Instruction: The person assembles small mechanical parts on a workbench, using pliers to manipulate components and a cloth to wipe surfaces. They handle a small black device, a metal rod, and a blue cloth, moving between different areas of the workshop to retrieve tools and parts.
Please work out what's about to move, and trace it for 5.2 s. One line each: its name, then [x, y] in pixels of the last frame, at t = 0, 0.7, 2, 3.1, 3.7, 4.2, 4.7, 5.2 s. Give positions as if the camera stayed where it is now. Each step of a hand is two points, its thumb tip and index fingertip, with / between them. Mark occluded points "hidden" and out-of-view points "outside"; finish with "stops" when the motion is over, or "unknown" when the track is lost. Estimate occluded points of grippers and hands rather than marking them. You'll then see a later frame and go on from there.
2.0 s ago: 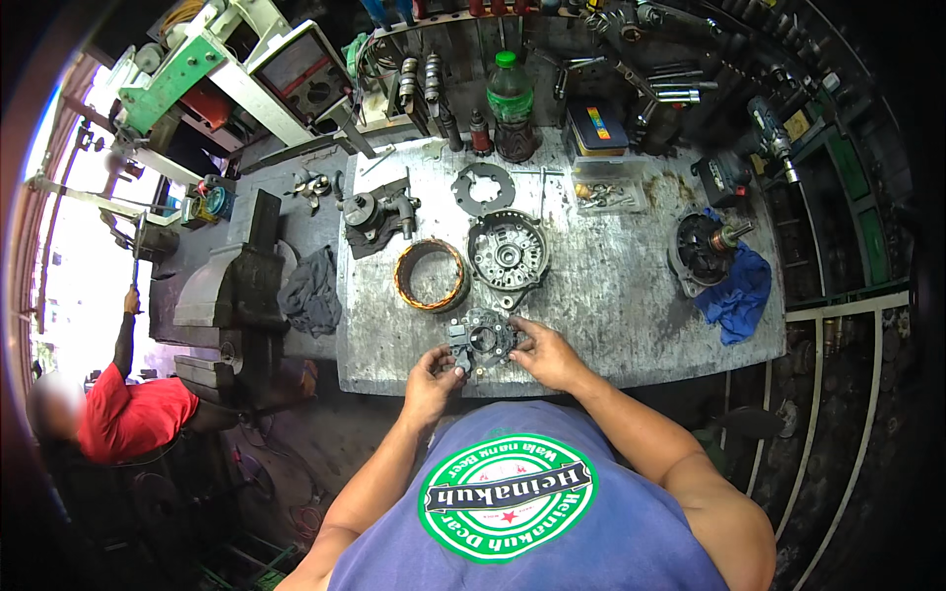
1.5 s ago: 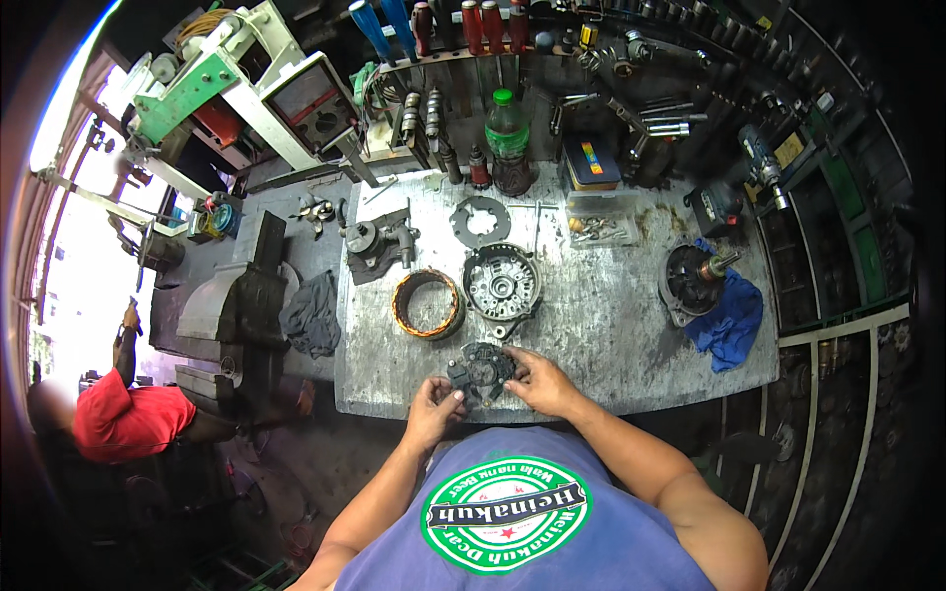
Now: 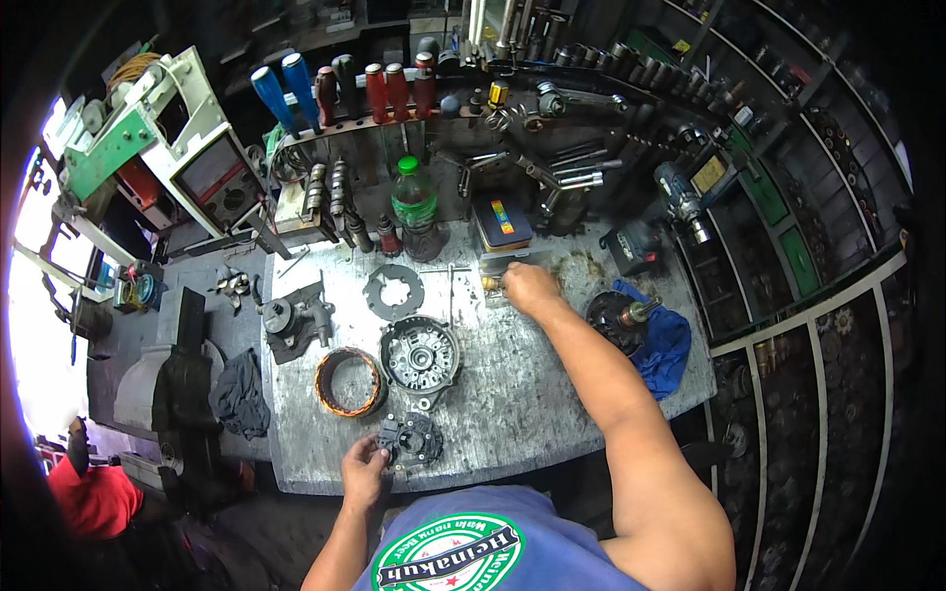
black and grey alternator rectifier-regulator assembly: [411, 440] [406, 440] [409, 432] [412, 430] [431, 438] [435, 438] [430, 440] [427, 440]
small silver bolt: hidden hidden hidden hidden [501, 414] [444, 442] [420, 443] [398, 442]
left hand: [385, 451]/[378, 435] [380, 448]/[373, 432] [385, 444]/[378, 427] [391, 446]/[382, 423] [413, 452]/[402, 425] [425, 451]/[414, 423] [420, 456]/[415, 429] [398, 452]/[395, 421]
right hand: [512, 284]/[513, 286] [491, 291]/[491, 289] [498, 285]/[493, 287] [491, 366]/[492, 361] [500, 408]/[493, 391] [444, 433]/[446, 425] [430, 454]/[423, 441] [437, 444]/[424, 405]

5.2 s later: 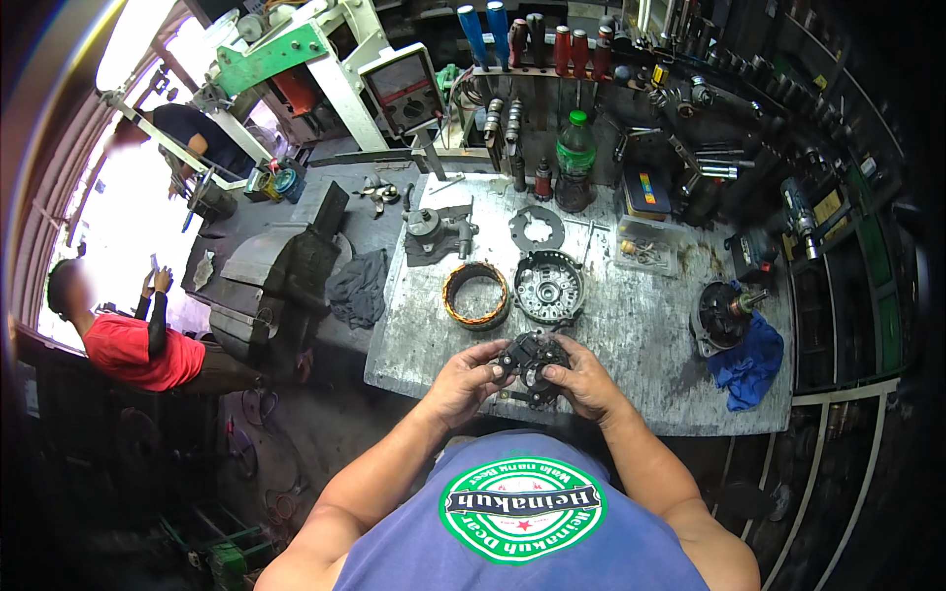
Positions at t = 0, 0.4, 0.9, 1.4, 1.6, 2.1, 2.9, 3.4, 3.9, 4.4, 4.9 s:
black and grey alternator rectifier-regulator assembly: [531, 368] [517, 370] [506, 353] [497, 366] [499, 369] [512, 373] [511, 375] [519, 374] [520, 384] [521, 373] [523, 374]
small black bushing: hidden hidden hidden hidden hidden [598, 331] hidden hidden hidden hidden [554, 349]
left hand: [500, 370]/[506, 344] [484, 360]/[486, 339] [522, 371]/[474, 325] [490, 351]/[498, 335] [475, 348]/[510, 344] [478, 339]/[538, 345] [477, 355]/[526, 351] [492, 348]/[533, 349] [487, 351]/[536, 354] [494, 345]/[539, 349] [491, 343]/[539, 341]
right hand: [541, 371]/[537, 338] [524, 372]/[527, 344] [507, 373]/[520, 336] [499, 402]/[499, 362] [568, 355]/[569, 343] [598, 343]/[597, 342] [555, 344]/[552, 337] [544, 347]/[540, 341] [539, 351]/[541, 339] [544, 365]/[552, 346] [550, 361]/[556, 342]

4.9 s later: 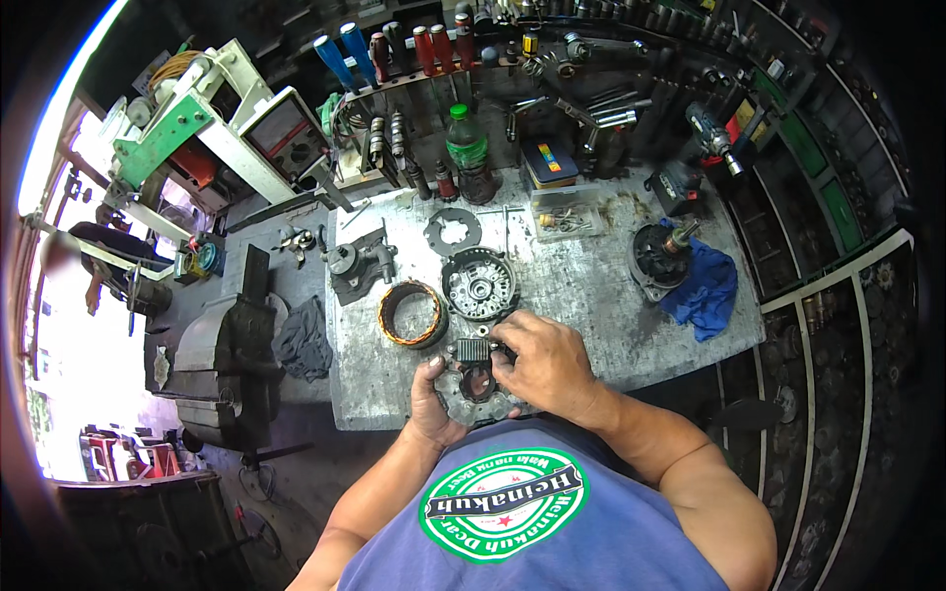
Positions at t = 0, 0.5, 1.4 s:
black and grey alternator rectifier-regulator assembly: [476, 378] [473, 387] [459, 392]
small black bushing: [497, 346] [490, 353] [479, 358]
left hand: [435, 358]/[483, 341] [428, 370]/[482, 349] [409, 364]/[471, 353]
right hand: [496, 358]/[496, 338] [490, 366]/[490, 343] [479, 371]/[479, 351]

